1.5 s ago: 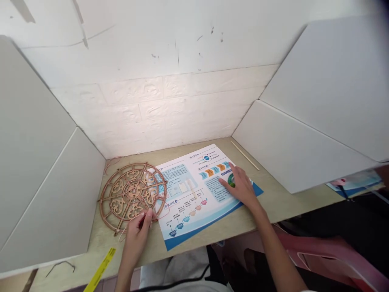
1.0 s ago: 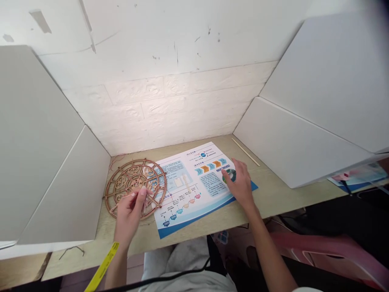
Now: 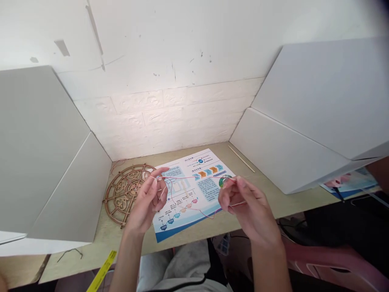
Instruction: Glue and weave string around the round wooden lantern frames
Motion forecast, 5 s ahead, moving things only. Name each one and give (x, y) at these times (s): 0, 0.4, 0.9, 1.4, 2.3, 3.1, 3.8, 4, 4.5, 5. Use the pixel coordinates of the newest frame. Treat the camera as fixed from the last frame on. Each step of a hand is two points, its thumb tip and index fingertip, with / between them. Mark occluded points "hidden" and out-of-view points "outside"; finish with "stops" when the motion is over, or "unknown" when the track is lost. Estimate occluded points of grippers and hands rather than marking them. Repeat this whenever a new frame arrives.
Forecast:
pink and white string: (194, 178) (236, 167) (240, 183) (247, 166) (216, 193) (216, 201) (177, 220) (177, 209) (190, 214) (180, 218)
left hand: (159, 180)/(168, 171) (155, 189)/(152, 174) (153, 199)/(151, 191) (177, 208)/(178, 211) (192, 188)/(213, 205) (170, 213)/(180, 198) (172, 204)/(187, 200) (171, 208)/(182, 199) (186, 222)/(187, 221) (164, 218)/(168, 228)
right hand: (240, 177)/(227, 191) (272, 171)/(258, 178) (248, 167)/(242, 172) (267, 157)/(265, 161) (242, 169)/(236, 180) (245, 168)/(241, 172) (184, 193)/(171, 198) (180, 202)/(179, 209) (191, 202)/(193, 213) (190, 206)/(177, 210)

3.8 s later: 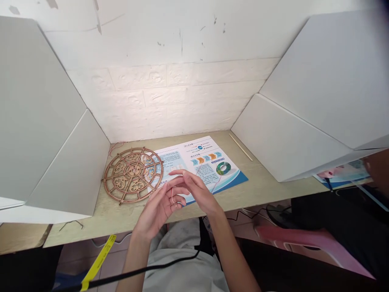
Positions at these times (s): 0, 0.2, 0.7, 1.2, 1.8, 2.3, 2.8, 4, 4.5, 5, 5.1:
pink and white string: (174, 196) (174, 187) (187, 192) (177, 195) (166, 192) (169, 192) (171, 196) (169, 202) (174, 196) (167, 198) (165, 197)
left hand: (170, 182)/(184, 179) (168, 185)/(179, 179) (183, 198)/(183, 198) (162, 194)/(165, 203) (144, 189)/(146, 192) (150, 192)/(150, 199) (148, 197)/(149, 207) (142, 198)/(148, 212) (148, 199)/(152, 214) (137, 194)/(141, 206) (137, 194)/(143, 197)
right hand: (183, 172)/(168, 177) (178, 180)/(176, 188) (189, 181)/(189, 191) (187, 184)/(174, 188) (186, 195)/(181, 195) (185, 191)/(184, 196) (188, 193)/(186, 196) (190, 197)/(192, 198) (195, 187)/(195, 196) (188, 198)/(183, 204) (187, 199)/(181, 204)

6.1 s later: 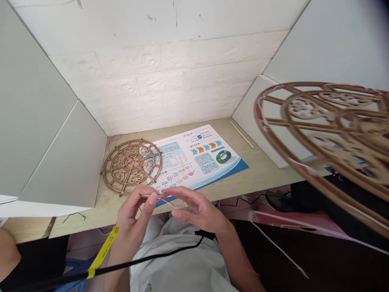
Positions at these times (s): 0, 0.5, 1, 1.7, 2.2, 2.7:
pink and white string: (165, 200) (164, 198) (162, 197) (160, 197) (158, 196) (155, 198)
left hand: (154, 195)/(159, 200) (143, 191)/(145, 200) (138, 192)/(142, 198) (134, 194)/(140, 200) (127, 197)/(131, 199) (124, 201)/(127, 204)
right hand: (173, 214)/(163, 194) (181, 202)/(177, 206) (184, 199)/(176, 198) (180, 196)/(176, 198) (177, 196)/(178, 194) (176, 194)/(175, 199)

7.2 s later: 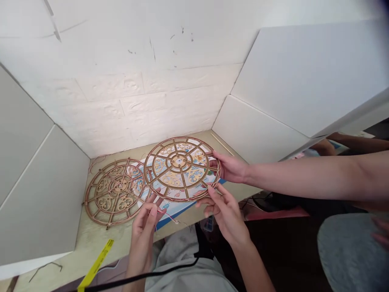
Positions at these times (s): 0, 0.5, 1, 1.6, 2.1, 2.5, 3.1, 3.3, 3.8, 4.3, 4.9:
round wooden lantern frame with pegs: (115, 191) (115, 191) (115, 191) (125, 190) (140, 180) (151, 185) stops
round wooden lantern frame with strung rim: (181, 165) (172, 169) (155, 178) (149, 153) (129, 159) (150, 177) stops
pink and white string: (168, 215) (163, 220) (161, 229) (146, 233) (165, 234) (168, 240) (169, 243) (174, 240) (155, 218) (161, 225) (167, 217)
left hand: (155, 205)/(159, 215) (147, 210)/(150, 220) (143, 222)/(148, 232) (126, 221)/(130, 225) (155, 224)/(159, 225) (155, 227)/(158, 231) (161, 231)/(163, 242) (166, 228)/(168, 243) (142, 219)/(157, 219) (155, 225)/(161, 217) (156, 222)/(158, 219)
right hand: (206, 187)/(204, 186) (193, 190)/(189, 190) (180, 190)/(177, 190) (180, 168)/(177, 167) (163, 172)/(160, 172) (172, 187)/(172, 189) (188, 179)/(195, 184) (196, 174)/(202, 176) (163, 211)/(172, 221) (174, 200)/(172, 204) (171, 211)/(178, 223)

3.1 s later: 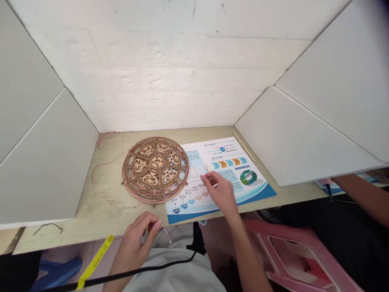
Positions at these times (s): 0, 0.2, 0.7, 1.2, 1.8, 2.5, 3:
pink and white string: (167, 235) (174, 235) (157, 210) (162, 217) (170, 212) (156, 210) (178, 200)
left hand: (160, 222)/(160, 232) (167, 222)/(166, 236) (143, 208)/(158, 209) (156, 218)/(163, 209) (158, 215)/(160, 211) (152, 212)/(155, 201) (124, 187)/(122, 180)
right hand: (199, 174)/(204, 181) (209, 171)/(214, 173) (167, 205)/(174, 215) (181, 195)/(177, 197) (176, 207)/(181, 219) (151, 211)/(159, 217) (166, 177)/(171, 184)

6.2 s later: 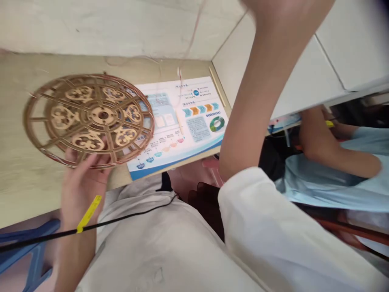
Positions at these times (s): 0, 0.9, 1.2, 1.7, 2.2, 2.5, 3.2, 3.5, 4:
round wooden lantern frame with strung rim: (90, 118) (104, 128) (100, 127) (100, 128) (98, 129) (98, 129) (101, 130) (100, 129) (89, 130)
pink and white string: (191, 45) (151, 99) (150, 97) (147, 95) (145, 93) (145, 94) (148, 95) (150, 95) (155, 97)
left hand: (102, 154)/(83, 143) (101, 159)/(84, 148) (104, 159)/(85, 148) (106, 160)/(84, 147) (104, 159)/(83, 147) (103, 160)/(84, 149) (111, 158)/(88, 151) (110, 156)/(78, 148) (92, 155)/(42, 148)
right hand: outside/(215, 6) (119, 155)/(119, 163) (118, 156)/(120, 165) (114, 156)/(121, 161) (110, 157)/(118, 165) (111, 156)/(122, 162) (116, 155)/(120, 157) (130, 144)/(133, 142) (133, 161)/(138, 172)

